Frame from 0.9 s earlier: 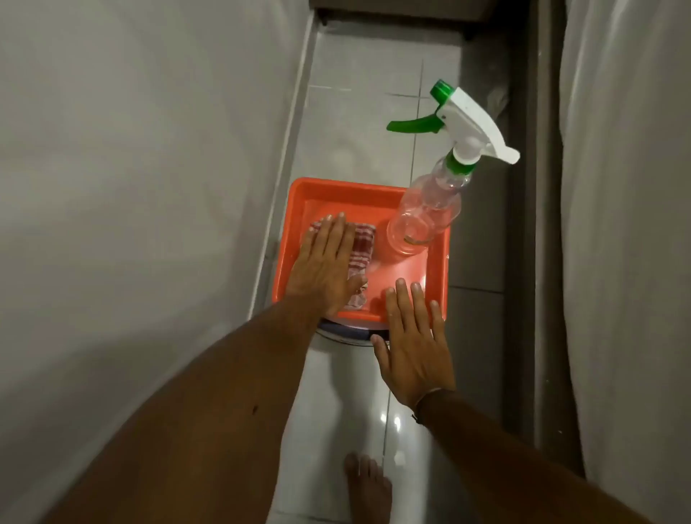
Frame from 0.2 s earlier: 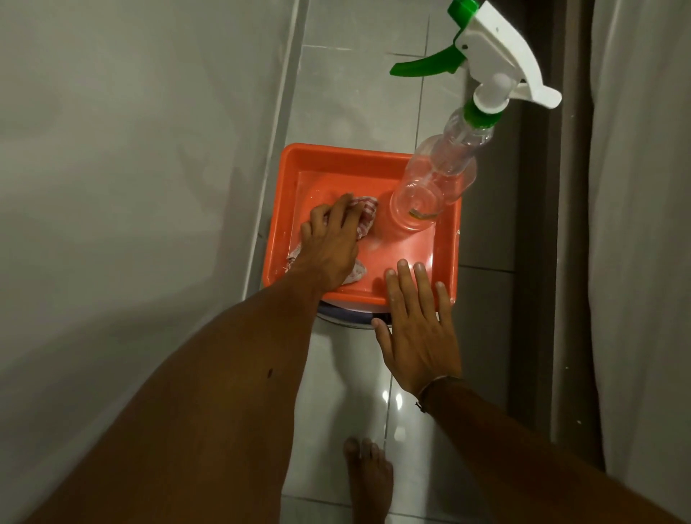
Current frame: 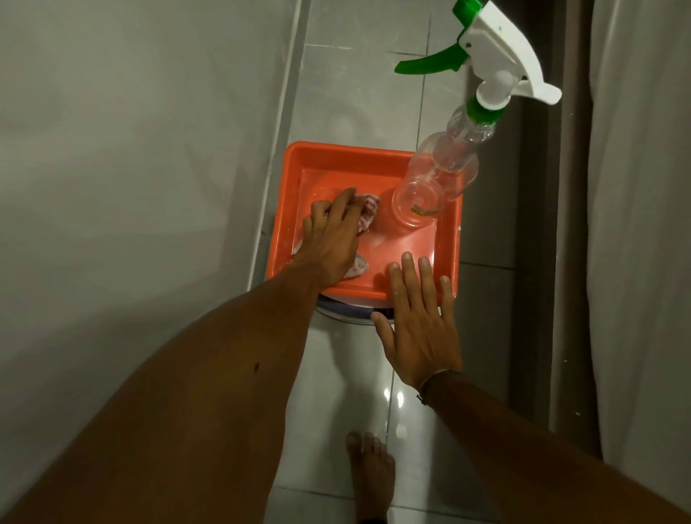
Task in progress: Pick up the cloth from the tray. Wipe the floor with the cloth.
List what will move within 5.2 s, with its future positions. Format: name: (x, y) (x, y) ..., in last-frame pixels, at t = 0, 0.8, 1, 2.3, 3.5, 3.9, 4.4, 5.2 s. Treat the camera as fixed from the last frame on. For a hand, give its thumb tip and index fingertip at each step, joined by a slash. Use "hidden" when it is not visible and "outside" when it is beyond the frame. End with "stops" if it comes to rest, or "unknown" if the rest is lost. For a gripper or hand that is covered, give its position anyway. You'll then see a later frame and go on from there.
red and white checkered cloth: (341, 233) (263, 457) (261, 521) (271, 435) outside (263, 418) outside (289, 480)
left hand: (357, 244)/(360, 197) (277, 493)/(270, 424) outside/(272, 484) (292, 445)/(282, 411) outside/(251, 509) (277, 428)/(267, 396) outside (311, 512)/(300, 464)
right hand: (379, 310)/(402, 264) (331, 522)/(369, 457) outside/(356, 514) (327, 468)/(344, 438) stops

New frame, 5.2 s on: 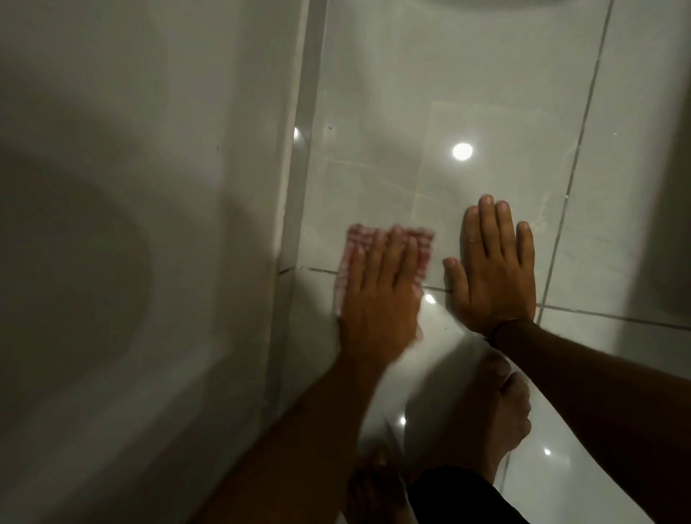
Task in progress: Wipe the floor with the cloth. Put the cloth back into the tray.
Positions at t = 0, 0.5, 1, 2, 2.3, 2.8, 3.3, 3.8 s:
red and white checkered cloth: (385, 277) (345, 193) (325, 331) (327, 367) (369, 326) hidden outside outside
left hand: (417, 324)/(408, 246) (367, 191)/(353, 148) (346, 332)/(333, 293) (338, 362)/(328, 331) (357, 326)/(348, 285) unknown
right hand: (454, 255)/(483, 208) (453, 255)/(482, 207) (454, 255)/(484, 207) (458, 256)/(487, 207) (546, 265)/(588, 194) unknown

